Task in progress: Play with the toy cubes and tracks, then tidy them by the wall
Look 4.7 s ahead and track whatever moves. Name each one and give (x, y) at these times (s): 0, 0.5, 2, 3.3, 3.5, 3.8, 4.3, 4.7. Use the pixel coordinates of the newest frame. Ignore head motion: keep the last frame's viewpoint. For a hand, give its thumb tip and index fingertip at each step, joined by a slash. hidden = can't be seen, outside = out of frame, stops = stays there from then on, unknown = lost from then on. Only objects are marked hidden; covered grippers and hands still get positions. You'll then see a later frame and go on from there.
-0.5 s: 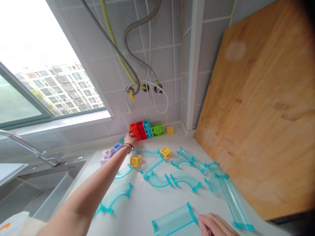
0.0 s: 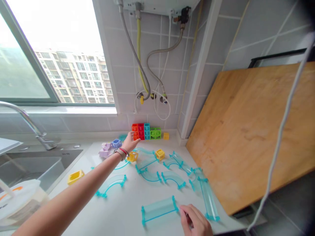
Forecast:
left hand: (141, 139)/(137, 132) (141, 171)/(144, 170) (149, 186)/(154, 187) (148, 185)/(153, 185) (148, 184)/(153, 186) (147, 183)/(152, 185) (147, 184)/(152, 184) (143, 176)/(147, 170)

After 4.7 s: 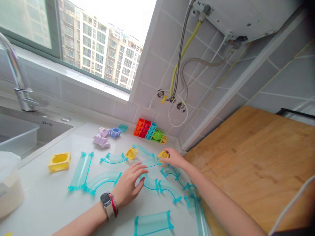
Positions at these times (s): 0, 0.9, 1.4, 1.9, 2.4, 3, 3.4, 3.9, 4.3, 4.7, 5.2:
small yellow cube: (163, 156) (170, 150) (171, 144) (170, 142) (168, 140) stops
left hand: (143, 179)/(148, 174) (141, 184)/(147, 175) (145, 179)/(146, 181) (145, 179)/(146, 182) (146, 181)/(148, 184) (146, 184)/(150, 185) (148, 184)/(152, 188) (148, 185)/(152, 188) (147, 185)/(151, 188) (148, 186)/(151, 190) (147, 184)/(150, 187)
right hand: (161, 159)/(162, 153) (171, 155)/(170, 147) (170, 145)/(171, 143) (169, 143)/(170, 141) (168, 141)/(169, 139) (167, 141)/(168, 140) (166, 141)/(168, 141) (169, 142)/(170, 139) (170, 141)/(170, 138) (152, 144)/(151, 145) (130, 156)/(133, 150)

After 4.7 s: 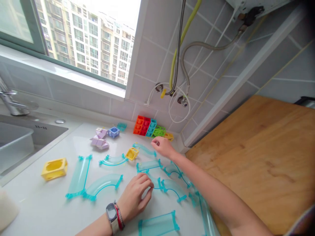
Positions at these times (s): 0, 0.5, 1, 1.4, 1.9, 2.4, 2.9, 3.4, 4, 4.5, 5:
small yellow cube: (132, 154) (132, 154) (132, 154) (132, 154) (163, 137) (157, 151) (156, 152) (176, 139) (171, 134) stops
curved clear teal track: (145, 149) hidden hidden hidden (160, 146) (150, 160) stops
left hand: (150, 189)/(154, 192) (149, 187)/(152, 190) (133, 166)/(132, 166) (131, 166)/(130, 164) (135, 167)/(134, 164) (142, 174)/(144, 169) (143, 178)/(148, 168) (141, 176)/(145, 169) stops
right hand: (153, 143)/(152, 144) (130, 157)/(133, 151) (132, 156)/(134, 153) (133, 160)/(136, 155) (165, 137)/(164, 138) (161, 149)/(157, 150) (162, 149)/(158, 152) (174, 139)/(177, 134) (173, 136)/(168, 131) stops

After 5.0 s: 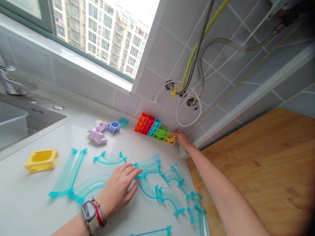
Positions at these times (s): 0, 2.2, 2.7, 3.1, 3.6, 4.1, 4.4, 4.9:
long yellow block: (42, 160) hidden (97, 151) (171, 223) (182, 196) (176, 132) (174, 131) (173, 130)
right hand: (176, 139)/(172, 133) (184, 230)/(176, 225) (185, 230)/(176, 226) outside/(180, 216) (188, 235)/(190, 204) (194, 234)/(183, 224) outside/(184, 228) outside/(184, 230)

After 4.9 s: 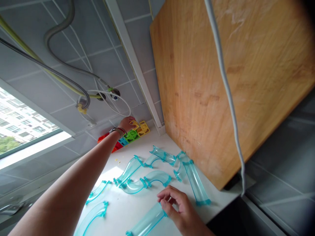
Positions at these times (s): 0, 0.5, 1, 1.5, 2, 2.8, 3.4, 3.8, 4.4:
long yellow block: (135, 125) (138, 125) (139, 128) (139, 128) (140, 129) stops
left hand: (138, 124)/(136, 120) (140, 123)/(139, 120) (139, 130)/(138, 120) (138, 130)/(137, 122) (139, 129)/(139, 123) (139, 146)/(142, 140) outside/(130, 228) outside/(133, 232) (108, 211)/(110, 211)
right hand: (162, 202)/(158, 201) (162, 202)/(158, 202) (162, 202)/(158, 202) (162, 203)/(158, 202) (162, 204)/(158, 202) (162, 201)/(158, 200) (159, 208)/(159, 198) (155, 216)/(160, 201) (155, 217)/(160, 202)

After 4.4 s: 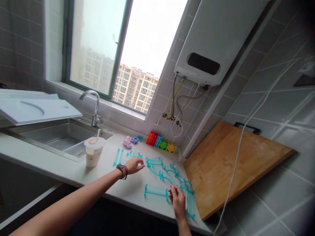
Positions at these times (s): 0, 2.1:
periwinkle blue cube: (135, 140) (148, 227)
left hand: (145, 166)/(143, 167) (150, 232)/(146, 224)
right hand: (172, 187)/(170, 187) outside/(144, 209)

